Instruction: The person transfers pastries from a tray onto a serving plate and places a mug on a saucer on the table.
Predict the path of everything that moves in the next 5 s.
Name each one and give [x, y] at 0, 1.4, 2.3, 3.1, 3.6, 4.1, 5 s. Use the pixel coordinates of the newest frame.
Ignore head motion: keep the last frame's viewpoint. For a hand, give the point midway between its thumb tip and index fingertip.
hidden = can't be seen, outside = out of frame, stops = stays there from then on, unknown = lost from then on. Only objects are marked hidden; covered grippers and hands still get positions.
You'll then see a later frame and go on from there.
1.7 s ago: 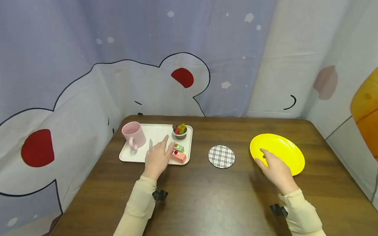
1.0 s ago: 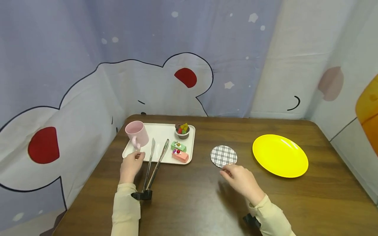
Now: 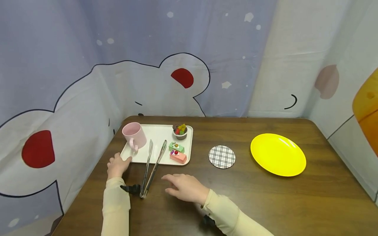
metal tongs: [151, 168] [152, 167] [161, 163] [187, 159] [198, 162] [200, 163] [205, 158]
right hand: [163, 183] [142, 175] [159, 169] [190, 161] [202, 165] [203, 165] [208, 160]

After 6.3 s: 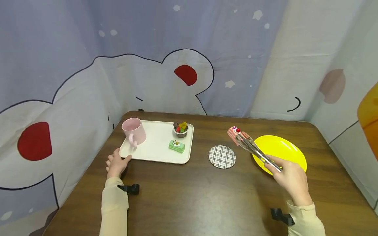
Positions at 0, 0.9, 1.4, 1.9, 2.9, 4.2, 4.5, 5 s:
metal tongs: [260, 154] [286, 170] [291, 177] [291, 178] [249, 160] [199, 155] stops
pink cake slice: [237, 135] [264, 151] [265, 158] stops
right hand: [263, 160] [290, 177] [293, 180] [294, 181] [251, 167] [202, 160] stops

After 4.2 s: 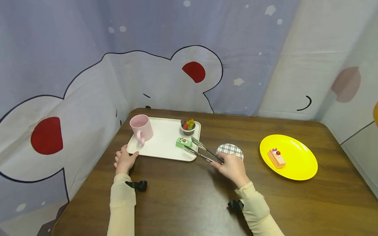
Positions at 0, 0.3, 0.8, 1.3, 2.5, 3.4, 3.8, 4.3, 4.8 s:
metal tongs: [207, 153] [206, 155] [208, 155] [215, 148] [281, 138] [303, 154] [304, 159] [304, 161] [309, 154]
green cake slice: [184, 143] [184, 143] [184, 144] [190, 133] [256, 114] [282, 133] [282, 140] [280, 143] [278, 146]
right hand: [210, 159] [209, 160] [211, 159] [219, 152] [284, 147] [310, 162] [310, 167] [310, 167] [313, 161]

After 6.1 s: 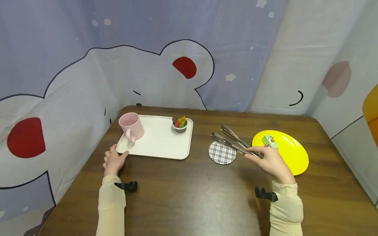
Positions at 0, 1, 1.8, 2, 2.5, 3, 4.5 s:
metal tongs: [239, 145] [212, 146] [198, 138] [197, 138] [194, 136] [194, 136] [247, 136]
fruit-topped chocolate cupcake: [180, 124] [180, 124] [180, 124] [180, 124] [179, 124] [179, 124] [235, 114]
right hand: [243, 154] [216, 149] [200, 140] [198, 138] [194, 137] [192, 140] [247, 144]

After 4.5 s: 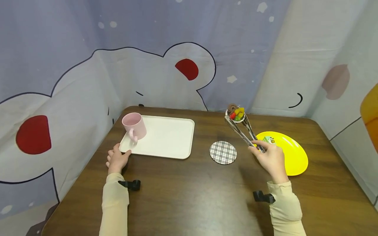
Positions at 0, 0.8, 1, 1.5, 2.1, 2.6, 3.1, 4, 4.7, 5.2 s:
metal tongs: [247, 136] [287, 149] [294, 151] [300, 158] [297, 163] [298, 165] [299, 169] [308, 180] [297, 176] [275, 171]
fruit-topped chocolate cupcake: [236, 114] [278, 121] [286, 124] [293, 132] [289, 139] stops
right hand: [248, 144] [285, 155] [292, 158] [298, 165] [295, 169] [299, 167] [298, 167] [308, 178] [298, 179] [277, 174]

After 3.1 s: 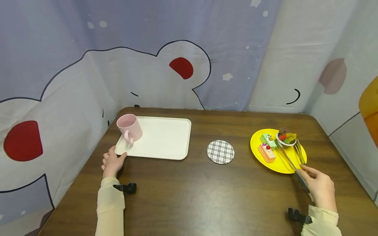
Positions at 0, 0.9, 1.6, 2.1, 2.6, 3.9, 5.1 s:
metal tongs: [298, 167] [307, 178] [295, 175] [273, 170] [281, 172] [284, 174] [293, 170]
right hand: [297, 165] [306, 176] [297, 177] [275, 173] [284, 177] [285, 179] [292, 177]

